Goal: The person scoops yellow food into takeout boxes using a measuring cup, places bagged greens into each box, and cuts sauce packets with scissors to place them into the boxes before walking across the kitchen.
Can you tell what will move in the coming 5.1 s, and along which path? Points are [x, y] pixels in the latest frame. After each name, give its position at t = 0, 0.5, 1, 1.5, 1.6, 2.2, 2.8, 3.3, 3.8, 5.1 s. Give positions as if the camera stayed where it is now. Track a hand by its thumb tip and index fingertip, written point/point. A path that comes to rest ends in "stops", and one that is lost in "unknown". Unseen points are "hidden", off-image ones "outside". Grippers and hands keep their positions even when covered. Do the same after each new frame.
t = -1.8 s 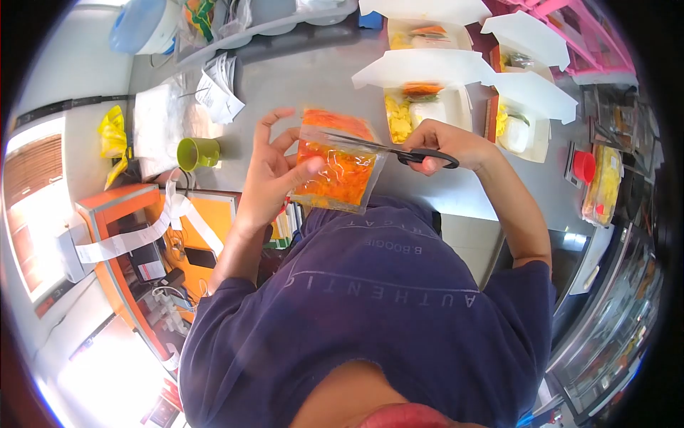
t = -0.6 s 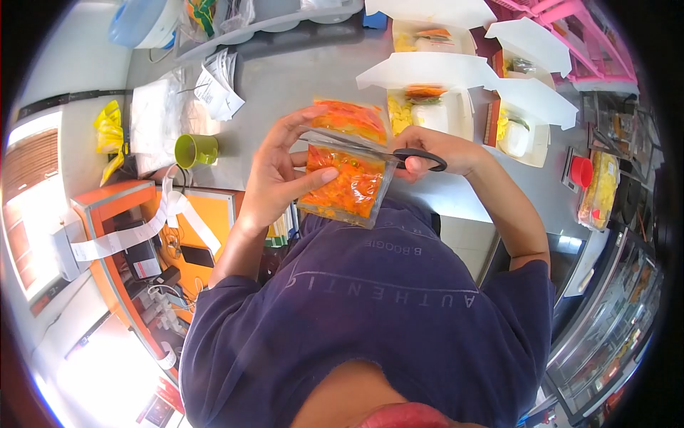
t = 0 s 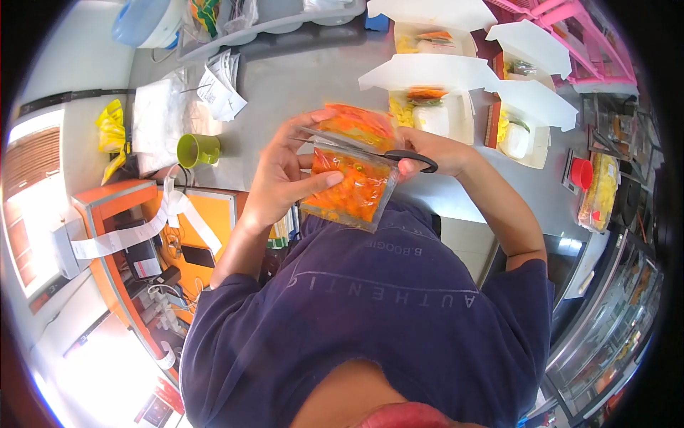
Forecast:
black-handled scissors: [374, 153] [359, 147] [340, 117] outside outside hidden hidden hidden hidden hidden
orange sauce packet: [358, 125] [356, 122] [351, 107] [258, 66] [263, 63] [281, 51] [531, 97] [521, 118] stops
orange sauce packet: [348, 187] [343, 183] [331, 159] [247, 88] [250, 83] [255, 84] [440, 138] [541, 126] [553, 51] [571, 90]
left hand: [337, 174]/[327, 112] [338, 171]/[329, 113] [318, 140]/[314, 93] [235, 78]/[227, 56] [236, 73]/[229, 52] [238, 71]/[232, 44] [447, 124]/[459, 59] [548, 126]/[557, 103] [554, 47]/[556, 44] [571, 73]/[569, 68]
right hand: [394, 165]/[400, 171] [386, 159]/[360, 150] [352, 132]/[342, 136] outside outside outside [574, 95]/[575, 90] [554, 124]/[553, 117] [542, 74]/[542, 72] [585, 95]/[582, 90]

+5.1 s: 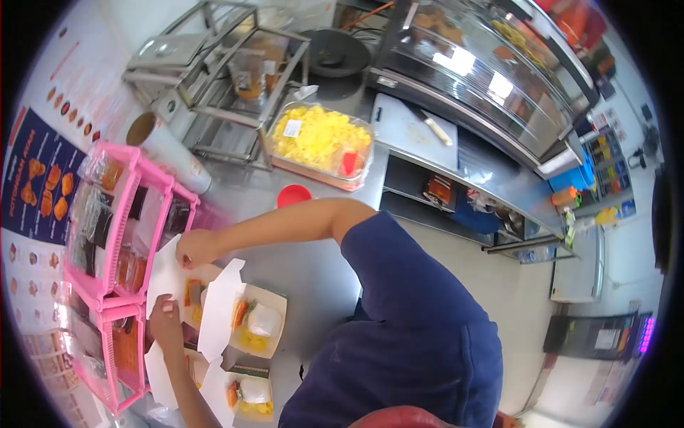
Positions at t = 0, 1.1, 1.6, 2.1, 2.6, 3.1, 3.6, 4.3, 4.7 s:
left hand: [173, 304]/[168, 298] [538, 284]/[535, 285] [571, 249]/[568, 253] [590, 286]/[589, 291] [593, 262]/[594, 265] [603, 229]/[605, 230] [588, 204]/[589, 204] [571, 130]/[570, 130] [558, 138]/[555, 141]
right hand: [188, 270]/[185, 265] [524, 327]/[524, 325] [552, 320]/[555, 315] [553, 352]/[557, 348] [596, 290]/[597, 286] [586, 295]/[583, 294] [589, 223]/[585, 224] [580, 194]/[577, 196] [567, 132]/[565, 134]

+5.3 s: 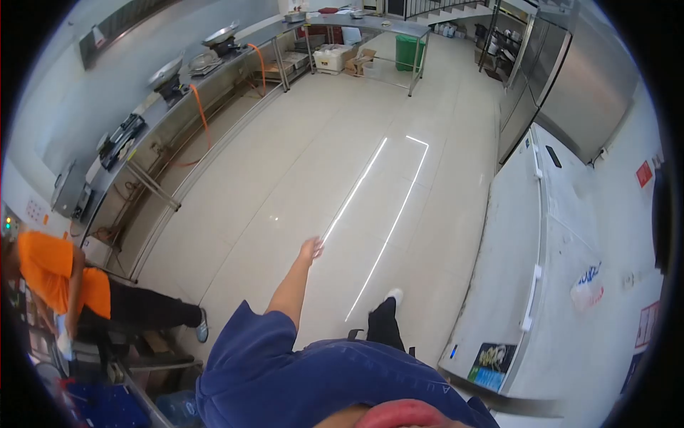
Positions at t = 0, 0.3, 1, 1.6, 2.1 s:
left hand: [315, 236]/[319, 236] [353, 185]/[357, 187] [403, 85]/[402, 90] [419, 76]/[417, 83] [441, 53]/[440, 55]
right hand: [444, 370]/[441, 371] [474, 272]/[470, 278] [486, 152]/[484, 158] [480, 82]/[480, 85] [482, 76]/[483, 79]

